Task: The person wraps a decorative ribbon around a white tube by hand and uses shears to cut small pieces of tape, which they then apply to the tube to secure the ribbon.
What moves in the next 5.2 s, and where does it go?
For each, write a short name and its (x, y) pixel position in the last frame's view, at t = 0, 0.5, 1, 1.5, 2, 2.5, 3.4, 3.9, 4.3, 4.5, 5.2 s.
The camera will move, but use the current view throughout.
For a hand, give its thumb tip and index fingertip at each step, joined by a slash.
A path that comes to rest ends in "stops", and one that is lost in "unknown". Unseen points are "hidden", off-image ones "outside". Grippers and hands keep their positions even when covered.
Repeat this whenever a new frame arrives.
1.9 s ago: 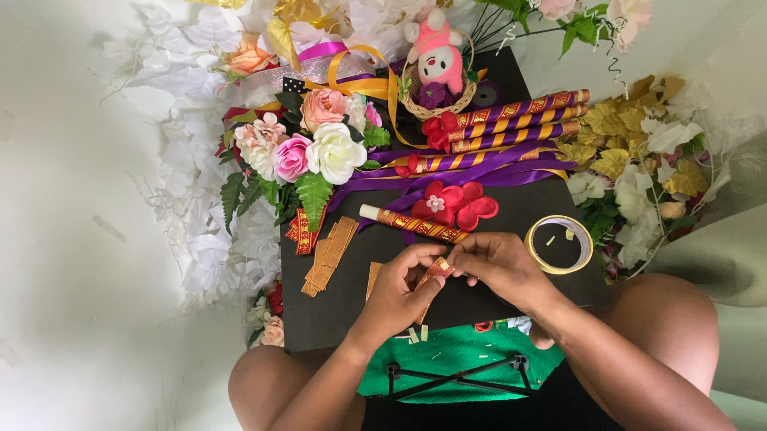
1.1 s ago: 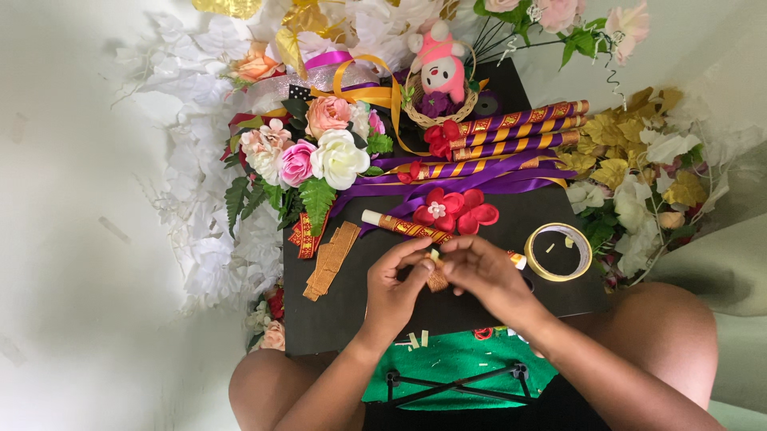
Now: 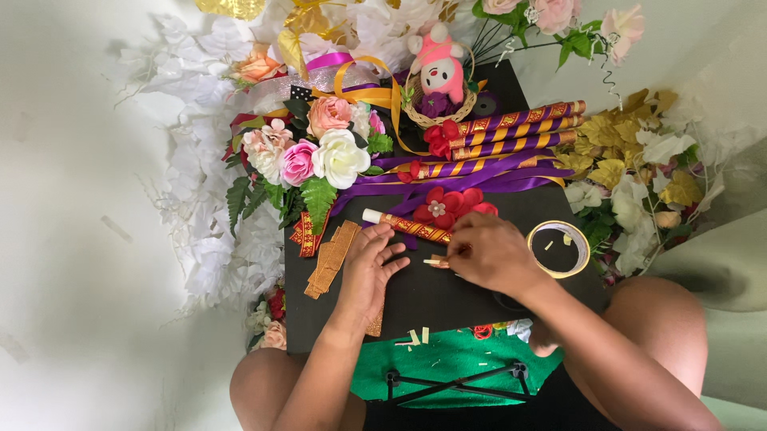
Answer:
white tube wrapped in red and gold ribbon: (439, 235) (439, 235) (414, 237) (429, 253) (439, 266) (437, 264) (443, 289) (440, 294) (446, 297) (452, 290) (455, 290)
short orange-gold ribbon strip: (440, 262) (436, 248) (482, 195) (459, 207) (467, 211) (478, 203) (475, 213) (471, 218) (456, 223) (461, 219) (487, 223)
left hand: (384, 237)/(389, 226) (376, 235)/(374, 227) (377, 212)/(374, 183) (431, 212)/(432, 169) (456, 234)/(455, 195) (427, 204)/(464, 213) (434, 218)/(476, 246) (435, 222)/(480, 255) (442, 232)/(467, 234) (467, 250)/(456, 230) (474, 251)/(461, 213)
right hand: (451, 256)/(453, 256) (447, 245)/(450, 250) (491, 189)/(494, 186) (469, 198)/(464, 185) (449, 200)/(457, 192) (444, 212)/(451, 184) (449, 230)/(440, 203) (451, 237)/(442, 210) (458, 231)/(450, 204) (468, 219)/(462, 198) (486, 212)/(484, 172)

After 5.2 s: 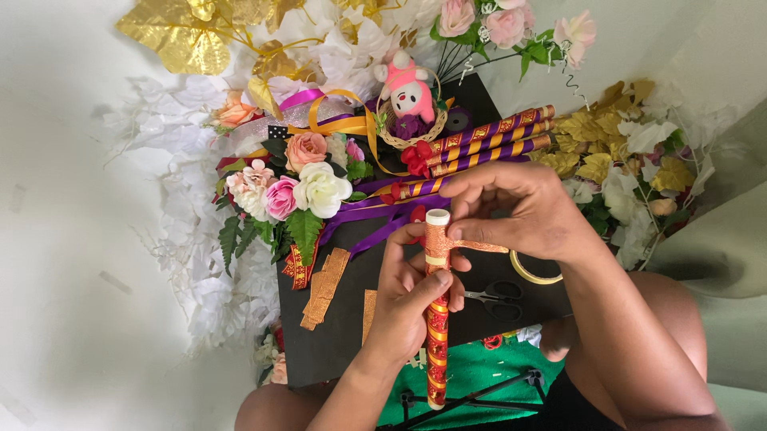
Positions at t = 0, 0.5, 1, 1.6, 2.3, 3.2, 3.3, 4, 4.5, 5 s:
white tube wrapped in red and gold ribbon: (437, 311) (439, 311) (434, 308) (420, 299) (424, 308) (429, 302) (428, 302) (426, 319) (380, 317) (359, 303)
short orange-gold ribbon strip: (454, 243) (448, 240) (435, 233) (429, 229) (432, 231) (428, 229) (428, 229) (421, 234) (380, 227) (349, 223)
left hand: (447, 272)/(433, 234) (440, 270)/(435, 240) (439, 269)/(432, 239) (421, 259)/(419, 229) (419, 261)/(427, 236) (421, 258)/(430, 236) (420, 259)/(430, 235) (410, 238)/(447, 243) (375, 223)/(397, 236) (344, 220)/(369, 231)
right hand: (453, 232)/(444, 195) (451, 233)/(443, 175) (449, 236)/(438, 187) (446, 223)/(444, 184) (447, 221)/(442, 186) (444, 222)/(441, 194) (443, 222)/(441, 194) (425, 228)/(418, 221) (429, 244)/(430, 245) (441, 373)/(425, 347)

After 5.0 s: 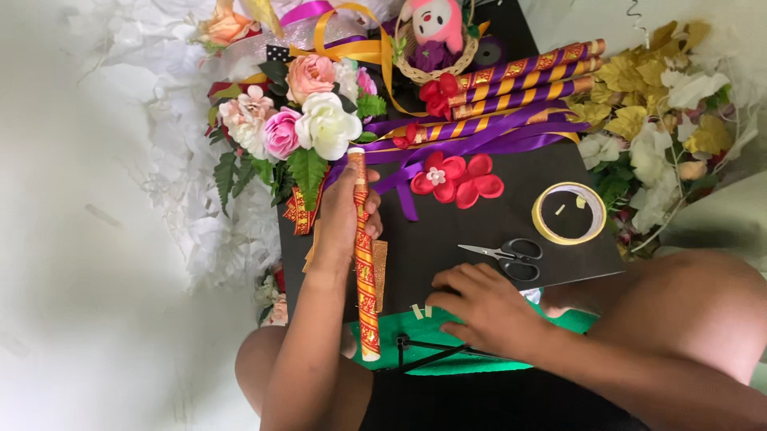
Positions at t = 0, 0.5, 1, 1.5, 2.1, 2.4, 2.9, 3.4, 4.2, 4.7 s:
white tube wrapped in red and gold ribbon: (364, 255) (364, 268) (394, 302) (402, 301) (403, 307) (402, 306) (405, 306) (409, 305) (394, 312) (396, 311)
short orange-gold ribbon strip: (357, 168) (363, 178) (412, 211) (423, 216) (435, 226) (434, 225) (440, 228) (445, 229) (431, 223) (434, 224)
small piece of tape: (428, 310) (438, 265) (449, 215) (445, 220) (443, 238) (444, 237) (449, 238) (440, 234) (426, 227) (436, 225)
left hand: (352, 164)/(379, 178) (360, 174)/(385, 190) (413, 211)/(430, 227) (427, 221)/(440, 235) (435, 232)/(449, 244) (436, 232)/(451, 244) (442, 236)/(453, 245) (448, 240)/(458, 242) (428, 224)/(448, 243) (430, 221)/(450, 241)
right hand: (445, 328)/(432, 303) (425, 311)/(426, 319) (454, 227)/(453, 218) (447, 226)/(440, 212) (440, 240)/(448, 185) (444, 247)/(449, 189) (444, 242)/(449, 191) (453, 239)/(450, 223) (440, 227)/(432, 215) (442, 225)/(433, 211)

